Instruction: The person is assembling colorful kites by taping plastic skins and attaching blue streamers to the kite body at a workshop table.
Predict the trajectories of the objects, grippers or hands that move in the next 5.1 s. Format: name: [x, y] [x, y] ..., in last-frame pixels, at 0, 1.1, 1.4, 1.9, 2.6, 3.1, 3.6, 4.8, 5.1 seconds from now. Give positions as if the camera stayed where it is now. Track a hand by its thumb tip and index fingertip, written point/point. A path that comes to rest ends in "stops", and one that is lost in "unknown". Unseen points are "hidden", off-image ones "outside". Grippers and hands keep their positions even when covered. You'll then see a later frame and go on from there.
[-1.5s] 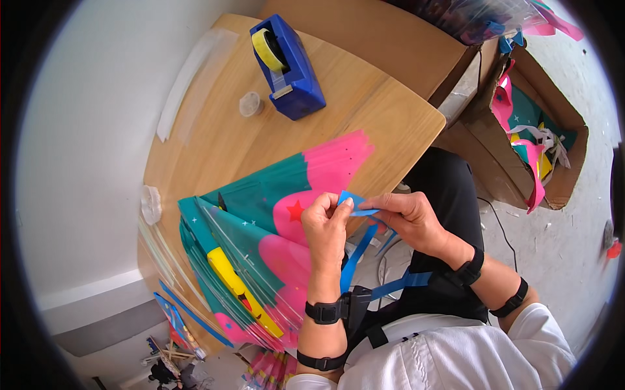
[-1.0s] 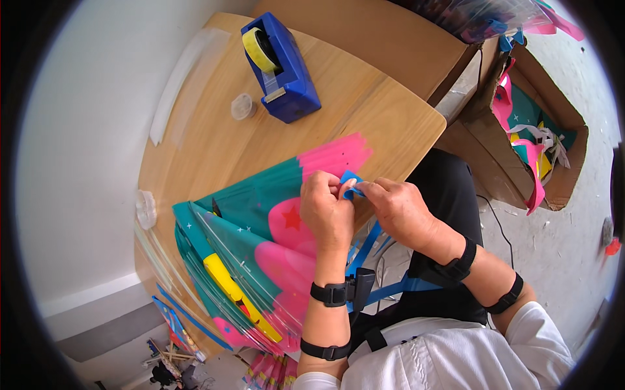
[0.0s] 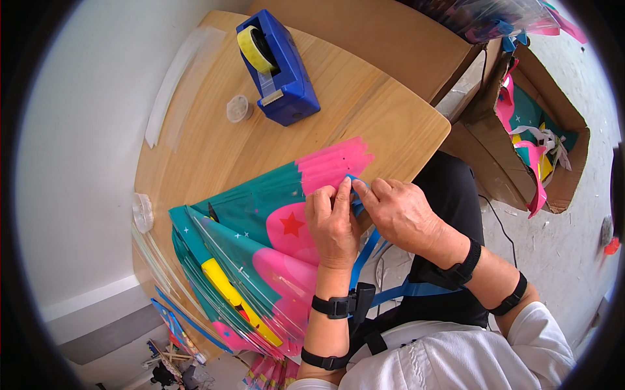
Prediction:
stack of teal and pink kites: [255, 251] [255, 251] [255, 251] [255, 251] [255, 251] [255, 251] [255, 251] [255, 251] [233, 243]
bunch of blue streamers: [365, 253] [356, 272] [356, 270] [357, 269] [356, 270] [356, 272] stops
left hand: [347, 197]/[348, 180] [253, 88]/[254, 94] [262, 108]/[263, 113] [313, 123]/[311, 129] [344, 187]/[338, 184] [333, 183]/[330, 180] [338, 176]/[337, 172] [327, 172]/[317, 160] [308, 166]/[311, 150]
right hand: [373, 210]/[364, 181] [371, 206]/[363, 181] [370, 206]/[363, 181] [371, 208]/[362, 182] [370, 207]/[362, 182] [368, 204]/[367, 189] [368, 205]/[365, 186] [371, 208]/[360, 183] [379, 221]/[373, 206]

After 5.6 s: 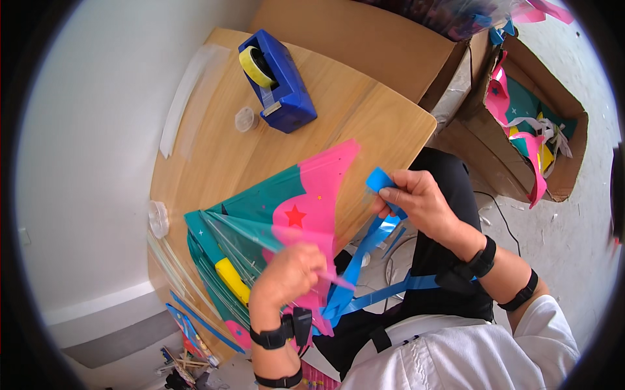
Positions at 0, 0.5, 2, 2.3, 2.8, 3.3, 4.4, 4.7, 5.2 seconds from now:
bunch of blue streamers: [359, 257] [352, 254] [363, 248] [364, 244] [364, 242] [363, 242] [360, 258] stops
left hand: [317, 275]/[319, 271] [338, 197]/[339, 199] [337, 183]/[335, 185] [338, 177]/[334, 180] [339, 175]/[333, 182] [335, 173]/[330, 178] [261, 117]/[263, 122] [276, 122]/[279, 127] [336, 171]/[331, 174]
right hand: [381, 190]/[379, 200] [359, 202]/[356, 204] [373, 196]/[363, 188] [366, 196]/[363, 187] [370, 195]/[361, 184] [362, 190]/[360, 177] stops

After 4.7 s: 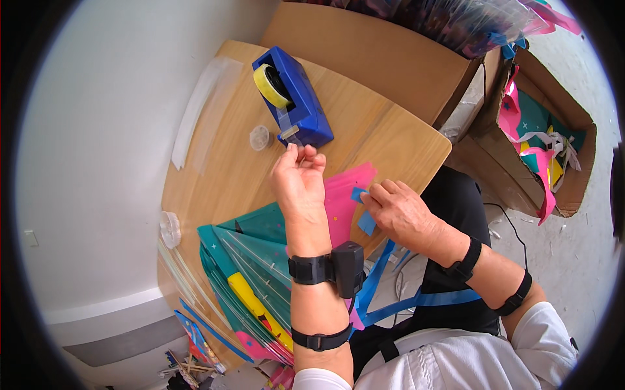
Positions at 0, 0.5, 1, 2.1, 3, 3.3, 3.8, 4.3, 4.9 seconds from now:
bunch of blue streamers: [373, 279] [371, 278] [371, 279] [371, 283] [374, 270] [375, 271] [377, 268] stops
left hand: [291, 143]/[294, 148] [351, 193]/[346, 196] [350, 189]/[346, 185] [328, 229]/[330, 222] [357, 215]/[352, 219] [351, 217]/[350, 220] [350, 197]/[343, 199] [351, 193]/[340, 196] [351, 191]/[342, 196]
right hand: [375, 211]/[373, 198] [373, 209]/[374, 200] [374, 211]/[372, 198] [384, 239]/[379, 233] [378, 215]/[375, 216] [376, 226]/[377, 229] [382, 220]/[370, 203] [377, 213]/[371, 196] [377, 211]/[370, 190]

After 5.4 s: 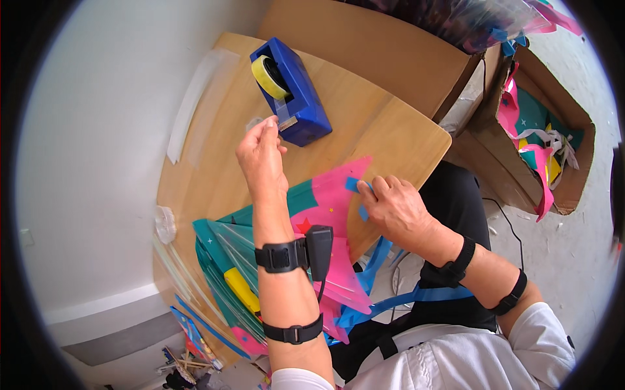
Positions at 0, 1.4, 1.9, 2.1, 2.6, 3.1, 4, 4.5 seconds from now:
left hand: [275, 120]/[276, 118] [344, 178]/[338, 180] [347, 180]/[341, 178] [344, 176]/[336, 174] [338, 175]/[330, 177] [344, 180]/[338, 180] [349, 181]/[341, 177] [341, 177]/[321, 168]
right hand: [376, 204]/[374, 191] [376, 205]/[372, 187] [375, 203]/[372, 186] [376, 204]/[372, 185] [376, 204]/[370, 183] [375, 202]/[369, 181] [374, 201]/[371, 183] [380, 206]/[366, 180]

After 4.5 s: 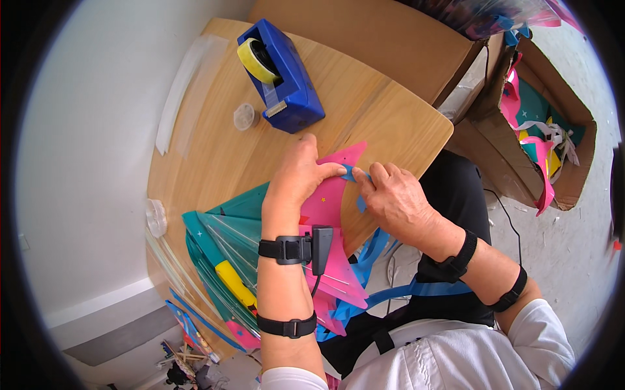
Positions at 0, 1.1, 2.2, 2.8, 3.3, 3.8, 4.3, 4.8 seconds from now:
stack of teal and pink kites: [245, 249] [257, 278] [261, 275] stops
bunch of blue streamers: [370, 255] [401, 310] outside outside outside [178, 346] [190, 312] [198, 326]
left hand: [333, 165]/[312, 156] [307, 288]/[318, 274] [316, 378]/[309, 369] outside outside/[314, 389] [240, 368]/[243, 366] [215, 324]/[218, 325] [220, 332]/[222, 335]
right hand: [375, 197]/[360, 169] [424, 189]/[405, 187] outside/[328, 381] [242, 324]/[240, 323] [255, 319]/[262, 317] [154, 304]/[159, 299] [251, 306]/[254, 305] [270, 302]/[263, 302]

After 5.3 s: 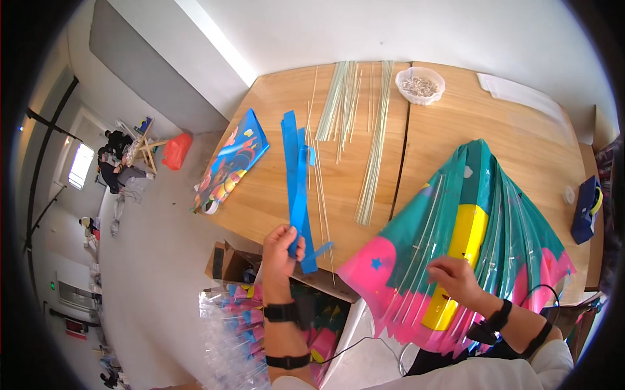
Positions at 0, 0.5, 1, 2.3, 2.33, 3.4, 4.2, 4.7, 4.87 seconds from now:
stack of teal and pink kites: [465, 249] [465, 249] [465, 249] [465, 249] [465, 249] [477, 258] [477, 250] [525, 251] [532, 251]
bunch of blue streamers: [300, 200] [367, 297] [353, 337] [272, 183] [268, 185] [277, 188] stops
left hand: [294, 227]/[296, 233] [352, 345]/[357, 345] [353, 344]/[342, 333] [267, 205]/[268, 207] [266, 209]/[268, 211] [355, 304]/[349, 299] [490, 282]/[478, 273] [579, 226]/[573, 201] [591, 224]/[585, 185]
right hand: [428, 273]/[427, 272] [364, 276]/[355, 276] [354, 339]/[355, 338] [455, 294]/[451, 283] [454, 294]/[450, 283] [473, 310]/[476, 298] [570, 250]/[579, 243] [570, 261]/[570, 254] [573, 264]/[574, 254]

